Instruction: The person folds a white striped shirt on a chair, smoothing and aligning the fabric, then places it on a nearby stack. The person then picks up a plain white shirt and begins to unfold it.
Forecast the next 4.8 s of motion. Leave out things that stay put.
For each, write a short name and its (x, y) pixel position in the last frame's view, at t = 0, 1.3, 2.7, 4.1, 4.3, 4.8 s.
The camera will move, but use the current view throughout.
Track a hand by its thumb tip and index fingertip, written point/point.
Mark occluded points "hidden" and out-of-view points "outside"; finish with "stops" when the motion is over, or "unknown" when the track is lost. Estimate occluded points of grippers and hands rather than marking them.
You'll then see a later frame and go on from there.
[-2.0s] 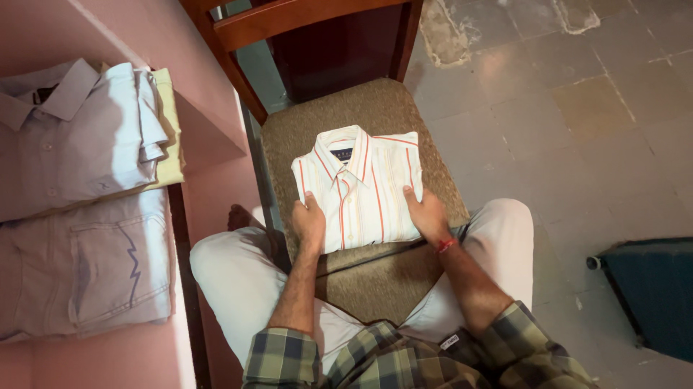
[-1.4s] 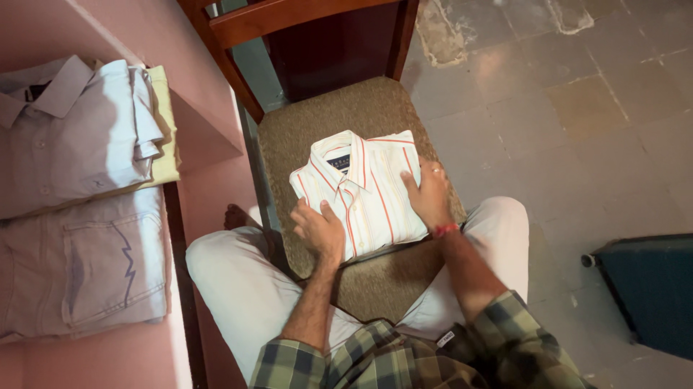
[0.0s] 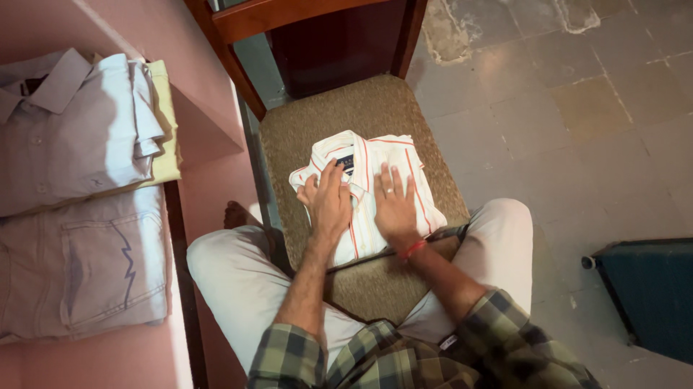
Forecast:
left hand: (345, 187)/(341, 167) (312, 230)/(317, 229) (321, 245)/(323, 249) (299, 196)/(305, 206) (302, 199)/(303, 206) (302, 188)/(302, 200)
right hand: (384, 197)/(380, 173) (429, 200)/(429, 204) (426, 207)/(421, 203) (410, 171)/(416, 168) (408, 172)/(416, 171) (372, 173)/(380, 145)

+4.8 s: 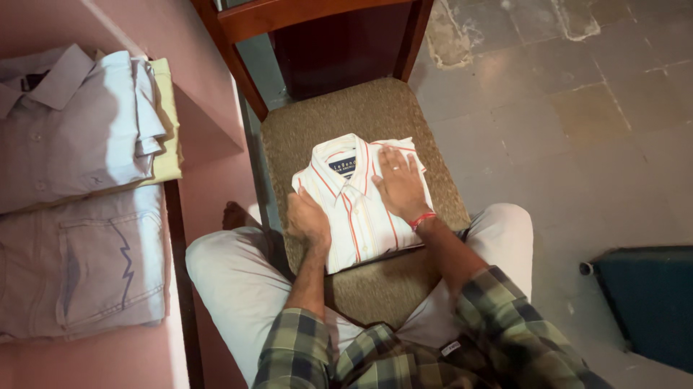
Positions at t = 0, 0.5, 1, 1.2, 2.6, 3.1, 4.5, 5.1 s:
white shirt with red stripes: (362, 205) (361, 204) (362, 187) (354, 154) (351, 179) stops
left hand: (304, 189)/(304, 201) (307, 186)/(297, 192) (298, 163)/(300, 151) (285, 155)/(281, 144) (298, 198)/(300, 200) (308, 197)/(309, 208) (284, 167)/(294, 167) (298, 165)/(309, 167)
right hand: (375, 176)/(384, 148) (391, 156)/(419, 139) (406, 137)/(403, 130) (425, 122)/(427, 112) (402, 171)/(406, 172) (399, 185)/(409, 177) (392, 142)/(396, 141) (399, 131)/(390, 142)

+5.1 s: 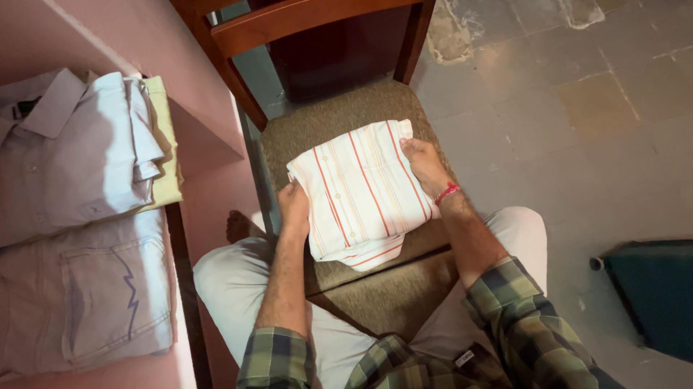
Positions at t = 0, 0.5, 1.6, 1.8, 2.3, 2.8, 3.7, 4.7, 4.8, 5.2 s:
left hand: (299, 177)/(311, 178) (288, 183)/(296, 182) (281, 168)/(288, 173) (279, 171)/(294, 181) (275, 172)/(292, 181) (305, 214)/(310, 220) (375, 196)/(363, 167) (345, 226)/(309, 231) (353, 215)/(310, 211) (339, 176)/(307, 160)
right hand: (402, 140)/(393, 151) (416, 137)/(417, 144) (410, 123)/(408, 130) (404, 128)/(402, 138) (403, 144)/(410, 151) (424, 187)/(429, 184) (374, 190)/(371, 163) (396, 211)/(416, 184) (382, 207)/(394, 175) (367, 163)/(377, 135)

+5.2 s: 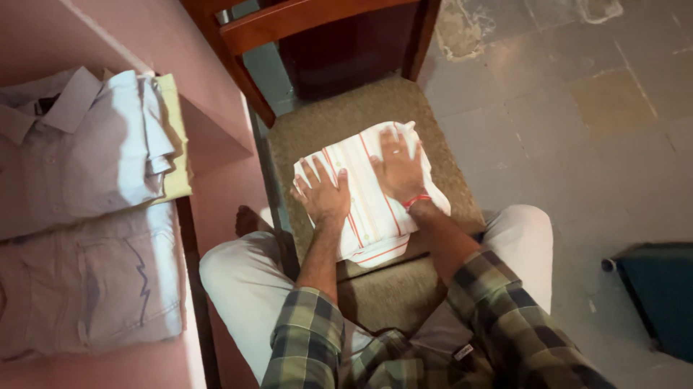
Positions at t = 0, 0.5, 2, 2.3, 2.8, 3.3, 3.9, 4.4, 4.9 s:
left hand: (345, 173)/(314, 157) (316, 170)/(320, 168) (313, 190)/(313, 193) (317, 189)/(315, 194) (317, 190)/(297, 187) (350, 205)/(314, 193) (334, 200)/(335, 195) (326, 202)/(323, 199) (324, 202)/(321, 200)
right hand: (373, 160)/(383, 132) (391, 148)/(393, 148) (424, 162)/(430, 161) (420, 156)/(431, 155) (420, 188)/(431, 168) (401, 194)/(418, 165) (419, 183)/(424, 175) (420, 168)/(428, 166) (421, 164)/(431, 163)

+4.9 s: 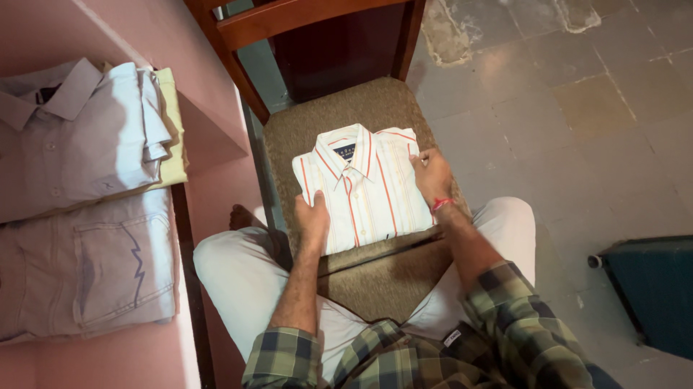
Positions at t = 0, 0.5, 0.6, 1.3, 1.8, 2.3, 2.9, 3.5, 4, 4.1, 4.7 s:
white shirt with red stripes: (363, 191) (362, 192) (361, 192) (365, 193) (367, 191) (364, 192) (365, 192) (365, 197) (369, 193) (367, 183) (365, 161)
left hand: (318, 193)/(316, 193) (310, 194)/(305, 198) (313, 201)/(299, 185) (313, 193)/(292, 190) (315, 208)/(315, 216) (312, 224)/(315, 230) (333, 215)/(311, 209) (328, 204)/(295, 203) (318, 184)/(315, 171) (308, 178)/(306, 165) (274, 154)/(278, 144)
right hand: (413, 157)/(422, 156) (403, 170)/(413, 154) (390, 180)/(405, 157) (411, 165)/(427, 148) (424, 181)/(433, 179) (427, 193)/(434, 191) (421, 191)/(431, 181) (413, 181)/(436, 167) (412, 175)/(406, 158) (422, 167)/(416, 148) (427, 139)/(417, 118)

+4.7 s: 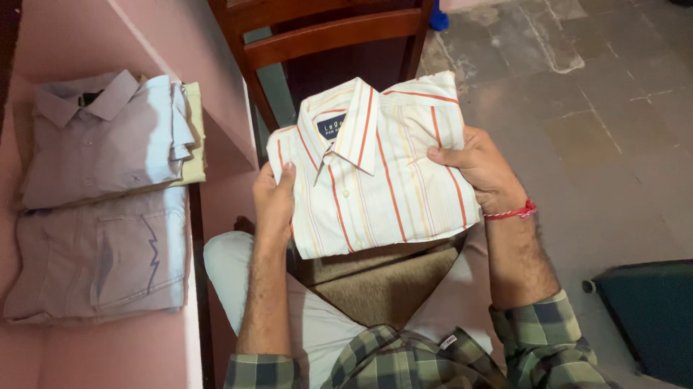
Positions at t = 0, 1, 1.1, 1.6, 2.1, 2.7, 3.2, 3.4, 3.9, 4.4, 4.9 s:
white shirt with red stripes: (374, 171) (339, 174) (350, 175) (369, 175) (353, 154) (337, 200) (338, 197) (298, 193) (130, 154) (76, 171) (50, 178)
left hand: (291, 163)/(294, 154) (306, 199)/(341, 195) (304, 200)/(340, 196) (285, 188)/(330, 184) (336, 182)/(363, 176) (296, 217)/(325, 207) (238, 230)/(278, 203) (222, 221)/(238, 206) (109, 207)/(99, 191) (135, 205)/(122, 186) (55, 170)/(21, 149)
right hand: (430, 152)/(421, 134) (405, 133)/(432, 93) (418, 127)/(408, 113) (421, 143)/(409, 124) (363, 188)/(360, 177) (387, 153)/(383, 141) (378, 163)/(370, 144) (352, 168)/(345, 143) (181, 152)/(163, 101) (130, 178)/(133, 154) outside

